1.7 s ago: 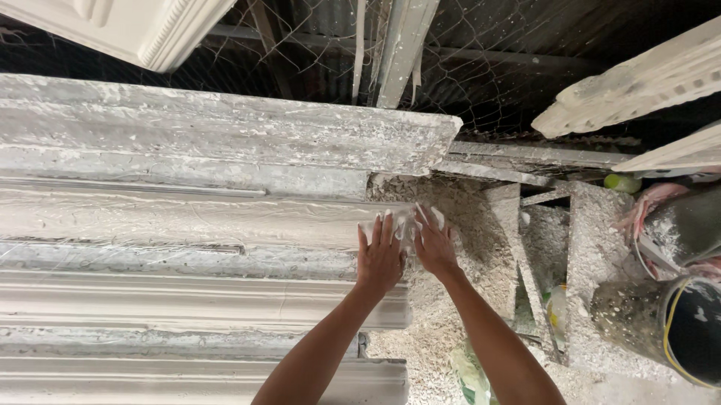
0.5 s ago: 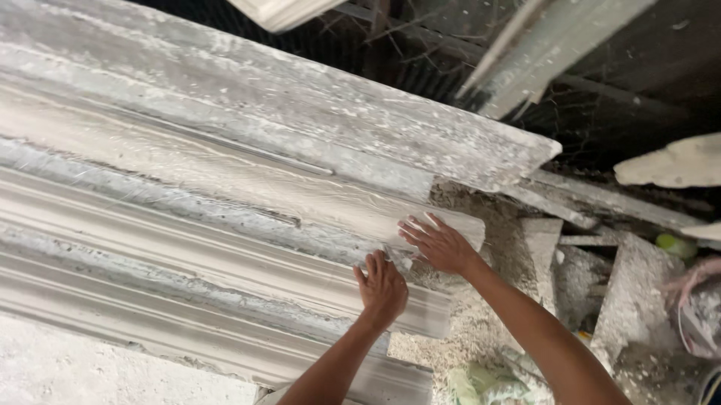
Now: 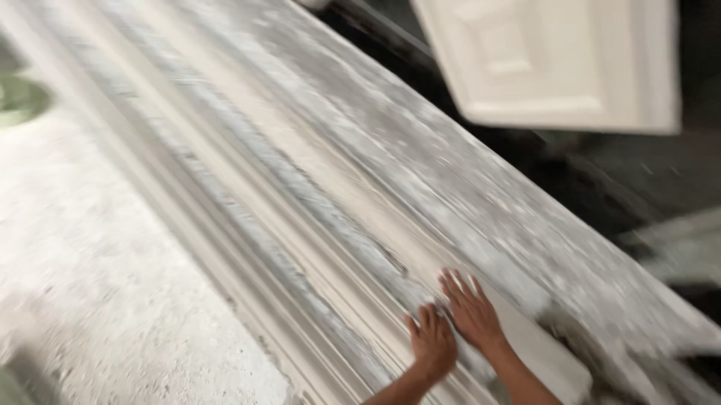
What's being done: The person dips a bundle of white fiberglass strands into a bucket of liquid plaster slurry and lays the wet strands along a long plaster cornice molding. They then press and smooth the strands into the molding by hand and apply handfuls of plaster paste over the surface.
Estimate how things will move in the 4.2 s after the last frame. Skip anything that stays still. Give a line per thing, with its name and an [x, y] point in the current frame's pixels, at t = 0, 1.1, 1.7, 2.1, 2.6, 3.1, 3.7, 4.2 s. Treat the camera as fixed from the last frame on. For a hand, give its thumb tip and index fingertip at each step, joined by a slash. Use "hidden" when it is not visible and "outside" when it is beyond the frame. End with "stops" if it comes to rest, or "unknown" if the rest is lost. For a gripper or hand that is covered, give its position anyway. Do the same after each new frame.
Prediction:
left hand: [451, 325]/[439, 300] [416, 287]/[407, 269] [389, 255]/[380, 236] [360, 230]/[354, 211] [332, 190]/[328, 186] [350, 221]/[349, 212] [377, 254]/[370, 238] [344, 224]/[337, 206]
right hand: [448, 300]/[437, 269] [417, 267]/[412, 237] [389, 239]/[382, 211] [363, 212]/[353, 186] [338, 196]/[333, 164] [383, 235]/[383, 203] [382, 243]/[384, 209] [332, 200]/[330, 166]

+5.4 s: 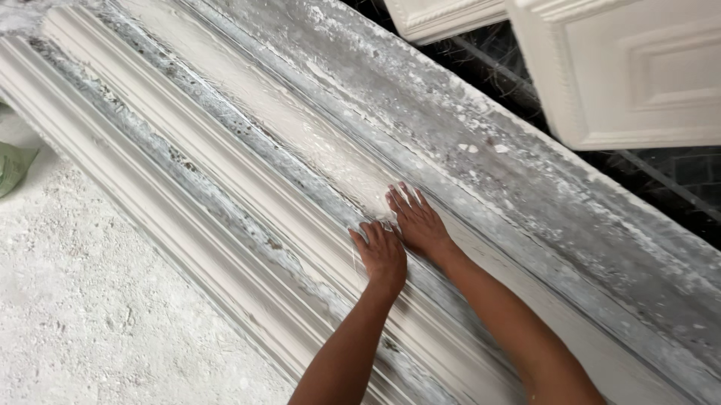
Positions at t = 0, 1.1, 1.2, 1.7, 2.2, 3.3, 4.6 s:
left hand: [390, 255]/[380, 232] [326, 207]/[318, 195] [311, 191]/[304, 180] [227, 112]/[230, 111] [241, 126]/[242, 132] [131, 22]/[129, 19] [236, 123]/[225, 109]
right hand: [383, 220]/[380, 184] [327, 179]/[329, 150] [303, 158]/[303, 127] [216, 83]/[215, 58] [269, 123]/[273, 100] [122, 3]/outside [310, 137]/[329, 120]

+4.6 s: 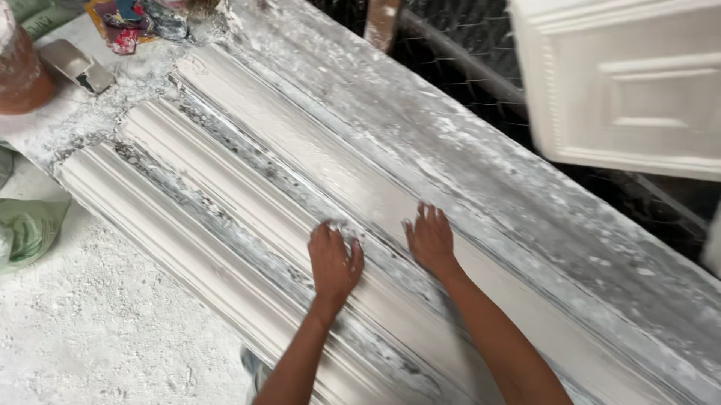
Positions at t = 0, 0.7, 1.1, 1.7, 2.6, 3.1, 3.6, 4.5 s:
left hand: [354, 240]/[342, 226] outside outside outside outside outside outside outside
right hand: [405, 225]/[421, 205] [636, 389]/[647, 360] outside outside outside outside outside outside

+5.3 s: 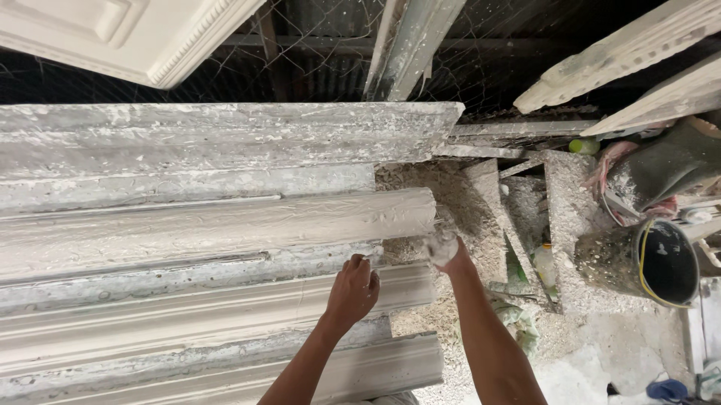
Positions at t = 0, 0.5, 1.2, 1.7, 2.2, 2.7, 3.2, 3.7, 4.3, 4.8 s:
left hand: [373, 276]/[367, 272] [360, 274]/[356, 266] [308, 279]/[304, 263] [315, 271]/[309, 265] [306, 268]/[294, 263] [224, 286]/[193, 279] [240, 328]/[221, 323] [274, 267]/[268, 264] [119, 402]/[92, 401] outside
right hand: [437, 227]/[424, 227] [408, 212]/[408, 205] [319, 245]/[319, 213] [381, 238]/[389, 224] [357, 243]/[342, 214] [285, 248]/[258, 225] [245, 234]/[221, 215] [302, 234]/[284, 206] [181, 245]/[148, 222] outside

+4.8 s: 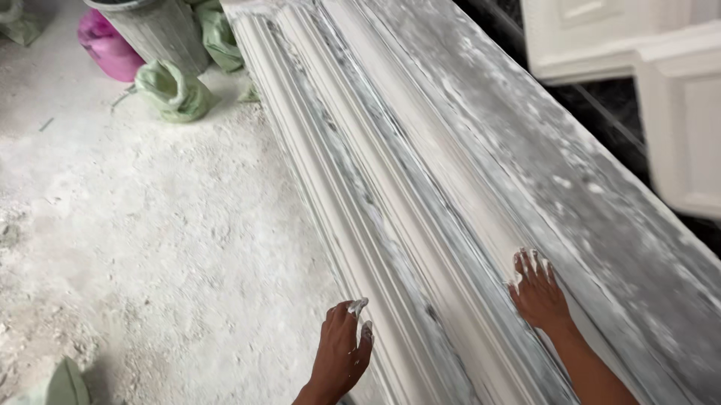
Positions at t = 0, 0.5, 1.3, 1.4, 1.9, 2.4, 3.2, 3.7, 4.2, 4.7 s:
left hand: [367, 329]/[362, 305] [305, 195]/[299, 178] [287, 71]/[287, 58] [286, 69]/[286, 57] [286, 61]/[290, 51] [289, 49]/[292, 39] [304, 37]/[308, 22] [314, 40]/[322, 34] [308, 47]/[316, 38] [311, 61]/[320, 55]
right hand: [509, 283]/[520, 257] [419, 152]/[428, 132] [351, 57]/[360, 40] [346, 50]/[355, 33] [367, 13]/[369, 29] [338, 26]/[348, 23] [369, 80]/[390, 77] [440, 85]/[429, 90] [389, 87]/[408, 95] [454, 161]/[475, 172]

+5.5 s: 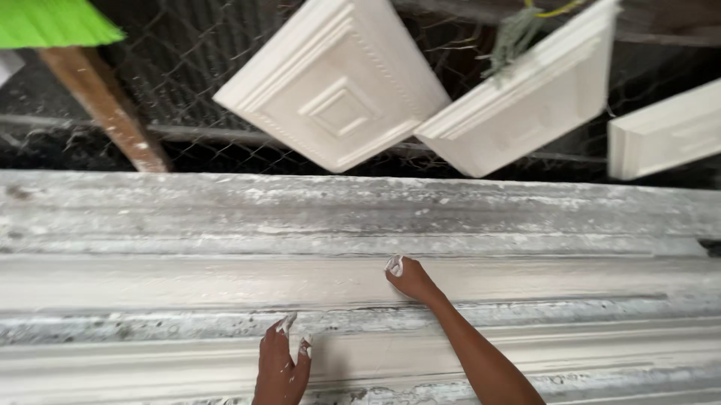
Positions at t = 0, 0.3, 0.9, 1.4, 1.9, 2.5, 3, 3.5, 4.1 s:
bent metal wire loop: hidden hidden [508, 44] [532, 45] [543, 38] outside [434, 193] [357, 287] [438, 287]
left hand: [302, 348]/[290, 318] [339, 339]/[332, 304] [349, 339]/[340, 304] [361, 341]/[351, 311] [361, 344]/[353, 309] [368, 344]/[359, 314] [355, 350]/[344, 322] [347, 311]/[352, 306] outside
right hand: [385, 271]/[390, 270] [438, 207]/[442, 203] [494, 64]/[507, 55] [515, 65]/[527, 65] [535, 56]/[548, 58] [605, 14]/[612, 7] [442, 202]/[455, 197] [384, 304]/[385, 296] [445, 308]/[445, 305]

